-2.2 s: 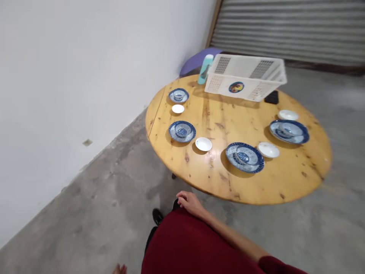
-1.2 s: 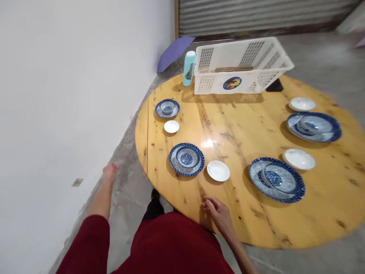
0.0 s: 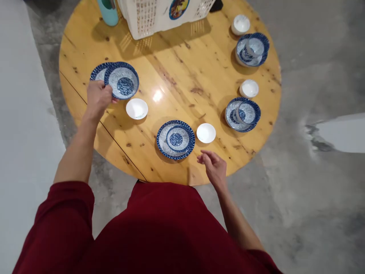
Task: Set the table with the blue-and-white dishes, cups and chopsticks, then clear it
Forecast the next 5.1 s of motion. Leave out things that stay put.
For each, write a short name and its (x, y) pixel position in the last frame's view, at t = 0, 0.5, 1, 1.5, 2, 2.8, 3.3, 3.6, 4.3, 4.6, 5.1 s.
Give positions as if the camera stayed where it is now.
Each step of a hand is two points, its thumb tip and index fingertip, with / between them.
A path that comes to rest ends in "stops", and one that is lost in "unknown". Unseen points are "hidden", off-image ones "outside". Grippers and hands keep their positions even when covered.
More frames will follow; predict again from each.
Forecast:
blue-and-white bowl: (121, 80) (181, 134) (177, 138) (174, 135) (184, 149) (252, 186) (277, 177) (282, 147) (248, 108) (241, 110) (237, 111)
left hand: (110, 89)/(109, 94) (167, 131)/(168, 135) (168, 135)/(166, 131) (171, 132)/(167, 132) (179, 146)/(178, 141) (260, 189)/(252, 182) (290, 177)/(278, 180) (289, 147)/(277, 147) (253, 108)/(242, 106) (249, 109)/(235, 104) (248, 107)/(233, 109)
right hand: (204, 154)/(200, 153) (192, 134)/(189, 135) (190, 138)/(192, 131) (186, 135)/(185, 138) (196, 156)/(193, 158) (274, 198)/(265, 196) (300, 186)/(292, 186) (308, 152)/(303, 155) (272, 102)/(267, 108) (265, 103)/(258, 96) (259, 102)/(253, 101)

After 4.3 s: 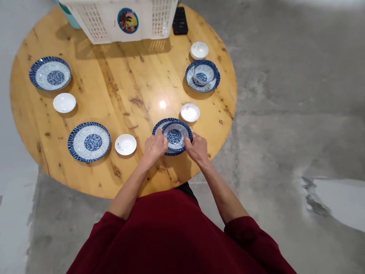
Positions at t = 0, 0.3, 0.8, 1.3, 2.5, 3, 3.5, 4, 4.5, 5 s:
blue-and-white bowl: (176, 136) (173, 136) (171, 135) (174, 138) (284, 136) (270, 87) (230, 57) (209, 65) (206, 68) (204, 71)
right hand: (186, 136)/(186, 141) (185, 136)/(186, 127) (180, 133)/(181, 131) (184, 140)/(178, 133) (294, 134)/(282, 133) (277, 85)/(268, 86) (240, 50)/(231, 53) (215, 55)/(205, 59) (211, 59)/(199, 59) (208, 64)/(199, 65)

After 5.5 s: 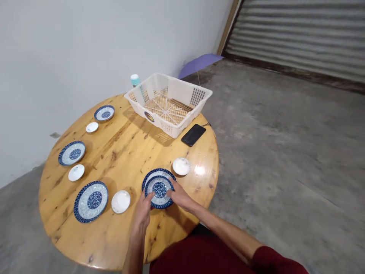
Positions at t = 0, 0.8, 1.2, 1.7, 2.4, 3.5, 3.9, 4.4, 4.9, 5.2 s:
blue-and-white bowl: (160, 190) (202, 227) (213, 247) (257, 196) (243, 147) (153, 102) (146, 105) (146, 105) (150, 106) (150, 106)
right hand: (167, 193)/(162, 181) (214, 231)/(201, 215) (228, 253)/(212, 233) (271, 199)/(250, 187) (253, 147)/(241, 147) (159, 103)/(156, 101) (151, 106)/(149, 105) (150, 106)/(148, 106) (158, 97)/(158, 99) (181, 79)/(179, 81)

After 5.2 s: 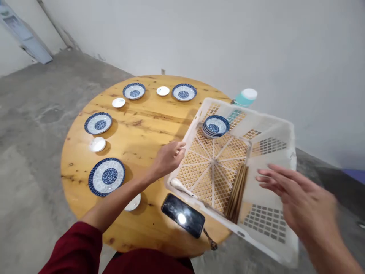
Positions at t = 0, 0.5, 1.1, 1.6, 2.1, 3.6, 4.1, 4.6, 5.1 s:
left hand: (183, 150)/(187, 146) (38, 244)/(52, 238) outside/(13, 246) outside/(9, 198) (7, 148)/(16, 151) (100, 69)/(104, 74) (124, 68)/(127, 74) (162, 74)/(160, 76) (184, 84)/(182, 85)
right hand: (271, 171)/(270, 168) (111, 272)/(125, 257) (37, 251)/(45, 244) (31, 183)/(35, 182) (44, 149)/(47, 148) (98, 88)/(101, 89) (109, 85)/(112, 89) (110, 87)/(112, 93) (116, 85)/(117, 91)

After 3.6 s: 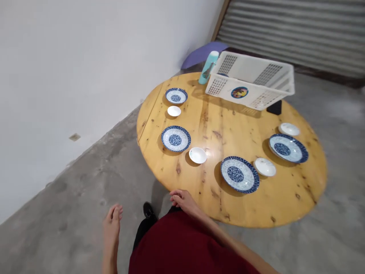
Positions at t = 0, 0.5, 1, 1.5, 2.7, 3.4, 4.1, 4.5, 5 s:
blue-and-white plate: (176, 97) (176, 97) (176, 97) (177, 95) (176, 138) (177, 138) (172, 137) (179, 158) (223, 249)
left hand: (119, 206)/(120, 207) (140, 150)/(141, 152) (159, 106)/(159, 110) (169, 95)/(169, 97) (166, 128)/(161, 130) (168, 127)/(162, 129) (169, 126)/(164, 128) (175, 144)/(171, 146) (215, 223)/(209, 223)
right hand: (174, 198)/(170, 196) (172, 173)/(171, 173) (180, 167)/(180, 172) (175, 158)/(174, 165) (183, 145)/(183, 148) (183, 145)/(188, 146) (177, 146)/(175, 148) (187, 169)/(185, 175) outside

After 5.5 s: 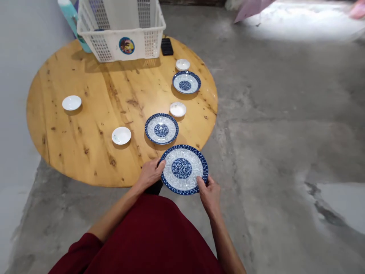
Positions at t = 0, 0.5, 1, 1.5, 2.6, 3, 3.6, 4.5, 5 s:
blue-and-white plate: (183, 170) (171, 133) (165, 129) (161, 131) (179, 136) (244, 125) (243, 103) (196, 74) (188, 80)
left hand: (165, 162)/(160, 169) (153, 135)/(153, 138) (150, 132)/(146, 133) (147, 133)/(142, 134) (166, 134)/(164, 137) (228, 123)/(222, 125) (230, 104)/(225, 108) (189, 83)/(192, 86) (184, 88)/(182, 92)
right hand: (198, 176)/(197, 178) (184, 133)/(190, 139) (178, 127)/(178, 126) (173, 129)/(174, 122) (192, 135)/(189, 135) (261, 123)/(257, 126) (257, 98)/(251, 103) (203, 65)/(204, 69) (193, 70)/(187, 73)

